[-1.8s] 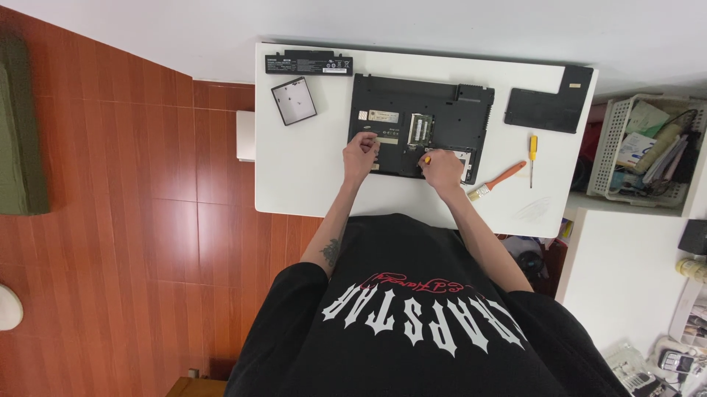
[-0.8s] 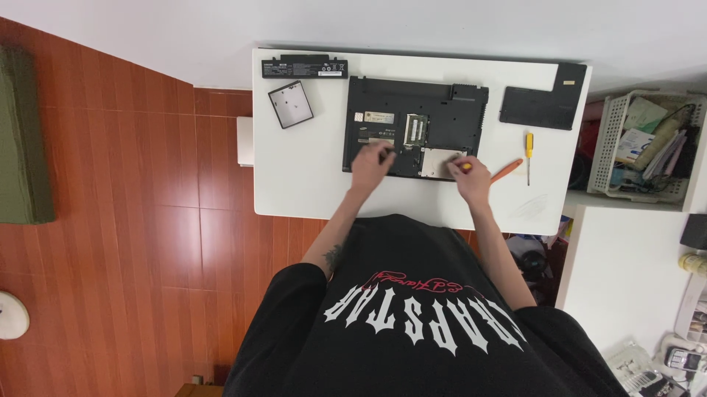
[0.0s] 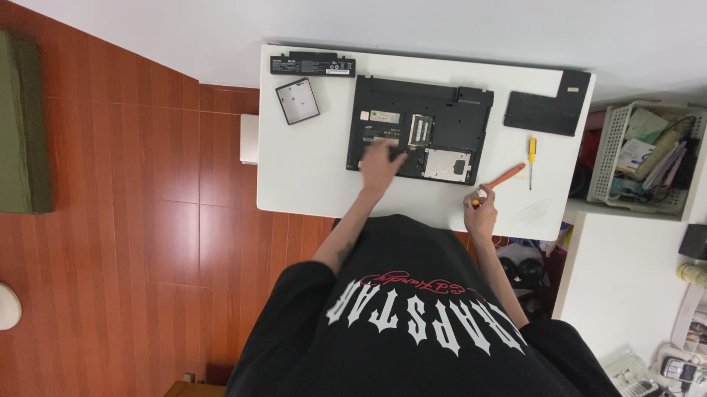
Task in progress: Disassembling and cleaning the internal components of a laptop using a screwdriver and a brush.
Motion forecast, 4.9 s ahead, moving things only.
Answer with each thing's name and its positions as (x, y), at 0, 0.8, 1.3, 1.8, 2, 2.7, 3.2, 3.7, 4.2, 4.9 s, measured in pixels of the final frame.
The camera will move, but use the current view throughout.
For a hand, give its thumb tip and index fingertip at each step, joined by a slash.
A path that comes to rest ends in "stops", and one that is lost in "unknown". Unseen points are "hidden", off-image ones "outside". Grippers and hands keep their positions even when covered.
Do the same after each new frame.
red and yellow screwdriver: (475, 202) (477, 194) (482, 208) (495, 197) (477, 192) (425, 194) (425, 193) (424, 192) (425, 192) (428, 184)
left hand: (406, 155)/(395, 147) (331, 131)/(319, 127) (293, 100)/(287, 101) (295, 99)/(290, 99) (343, 127)/(336, 119) (396, 178)/(395, 172) (396, 175)/(396, 171) (397, 173)/(397, 170) (396, 170)/(396, 171) (400, 167)/(401, 166)
right hand: (466, 199)/(480, 187) (467, 191)/(477, 177) (472, 208)/(476, 199) (490, 192)/(489, 194) (480, 180)/(475, 178) (425, 204)/(430, 187) (422, 199)/(427, 185) (422, 197)/(426, 185) (422, 197)/(425, 185) (431, 192)/(433, 180)

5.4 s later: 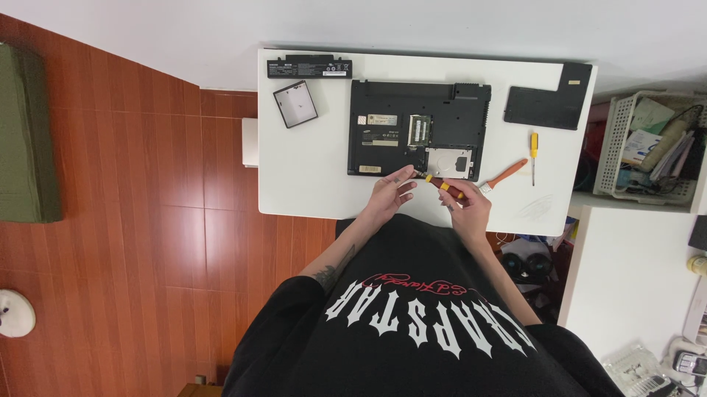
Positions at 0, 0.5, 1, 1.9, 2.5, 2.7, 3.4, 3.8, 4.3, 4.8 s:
red and yellow screwdriver: (442, 185) (456, 166) (451, 156) (445, 154) (435, 155) stops
tiny black screw: (414, 171) (433, 156) (429, 151) hidden hidden hidden hidden hidden hidden hidden
left hand: (412, 171)/(413, 167) (429, 174)/(424, 166) (427, 180)/(443, 171) stops
right hand: (441, 191)/(446, 180) (458, 172)/(463, 164) (452, 160)/(454, 152) (446, 159)/(447, 152) (435, 160)/(440, 148) (435, 154)/(445, 147) (436, 161)/(442, 149) (435, 156)/(442, 145) (440, 162)/(442, 141) (436, 152)/(440, 136)

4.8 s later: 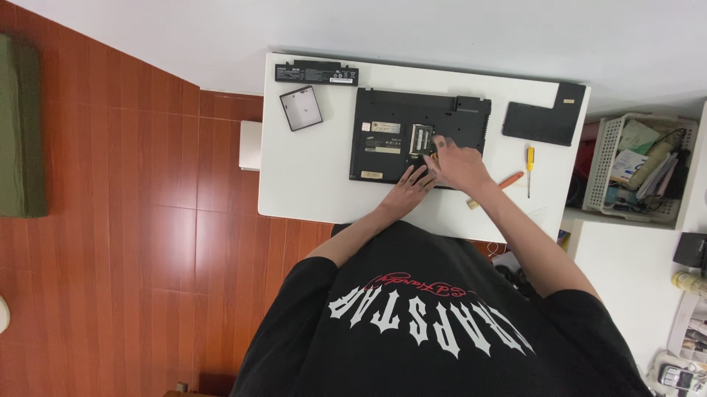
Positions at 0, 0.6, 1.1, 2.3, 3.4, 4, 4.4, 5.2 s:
red and yellow screwdriver: (434, 157) (433, 157) (435, 156) (435, 155) (437, 156) (441, 154) (439, 157) (454, 156)
left hand: (425, 185)/(439, 178) (425, 185)/(438, 178) (425, 185)/(439, 178) (426, 185)/(440, 178) (424, 187)/(436, 180) (302, 106)/(297, 95) (300, 106)/(298, 94) (296, 97)/(294, 95)
right hand: (435, 157)/(439, 142) (431, 163)/(432, 147) (429, 157)/(446, 155) (437, 162)/(435, 147) (436, 156)/(446, 151) (438, 160)/(444, 148) (438, 165)/(447, 161) (449, 157)/(458, 156)

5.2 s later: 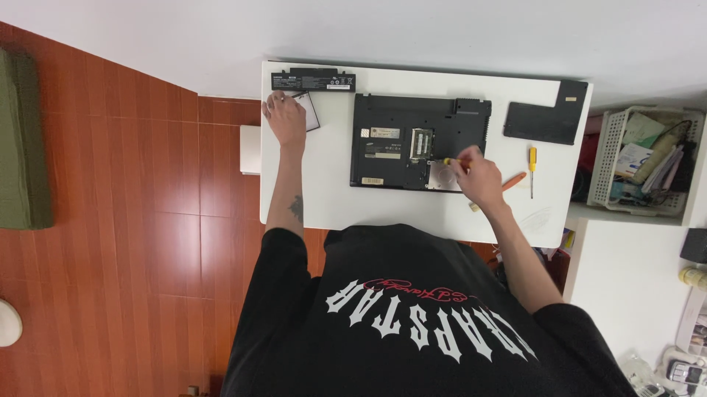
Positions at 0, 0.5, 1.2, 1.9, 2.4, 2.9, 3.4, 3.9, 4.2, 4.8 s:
red and yellow screwdriver: (454, 162) (445, 200) (443, 199) (426, 199) (427, 198) (428, 199) (434, 194) (479, 141) (473, 134) (464, 132)
tiny black screw: hidden hidden hidden (397, 186) (396, 184) (399, 189) (406, 185) (458, 137) (457, 132) hidden
left hand: (293, 105)/(291, 104) (292, 113)/(287, 105) (293, 109)/(290, 109) (395, 187)/(396, 182) (392, 185)/(394, 181) (396, 188)/(398, 185) (405, 184)/(405, 180) (370, 180)/(366, 178) (337, 182)/(334, 182) (338, 182)/(334, 183)
right hand: (450, 163)/(459, 161) (443, 200)/(448, 198) (441, 198)/(445, 197) (424, 202)/(427, 192) (424, 202)/(427, 192) (424, 204)/(426, 194) (432, 200)/(438, 189) (477, 147)/(484, 139) (471, 138)/(476, 132) (466, 127)/(478, 130)

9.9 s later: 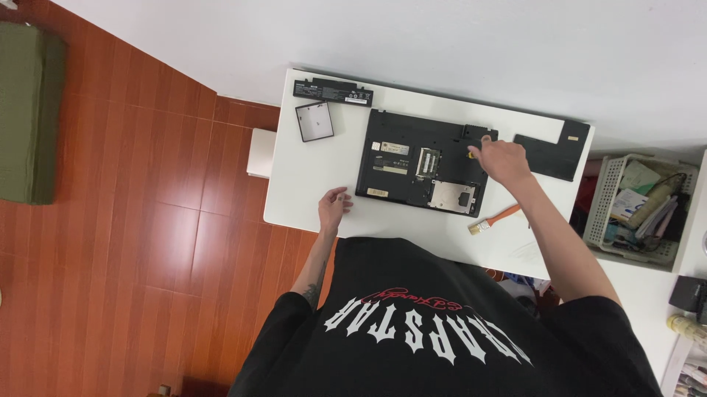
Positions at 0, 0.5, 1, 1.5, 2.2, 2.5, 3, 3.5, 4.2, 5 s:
red and yellow screwdriver: (473, 154) (477, 154) (474, 155) (503, 162) (450, 231) (448, 233) (448, 233) (447, 233) (450, 236) (448, 228)
left hand: (341, 195)/(345, 189) (342, 195)/(345, 189) (342, 195)/(346, 189) (342, 191)/(346, 186) (297, 121)/(299, 123) (296, 122)/(299, 124) (308, 119)/(306, 117) (315, 124)/(312, 123) (308, 110)/(306, 108) (303, 116)/(302, 114)
right hand: (477, 150)/(489, 143) (477, 161)/(484, 152) (475, 156)/(485, 154) (501, 158)/(508, 160) (454, 229)/(453, 231) (453, 229)/(451, 232) (452, 230)/(452, 232) (451, 230)/(451, 232) (454, 233)/(452, 236) (452, 226)/(450, 227)

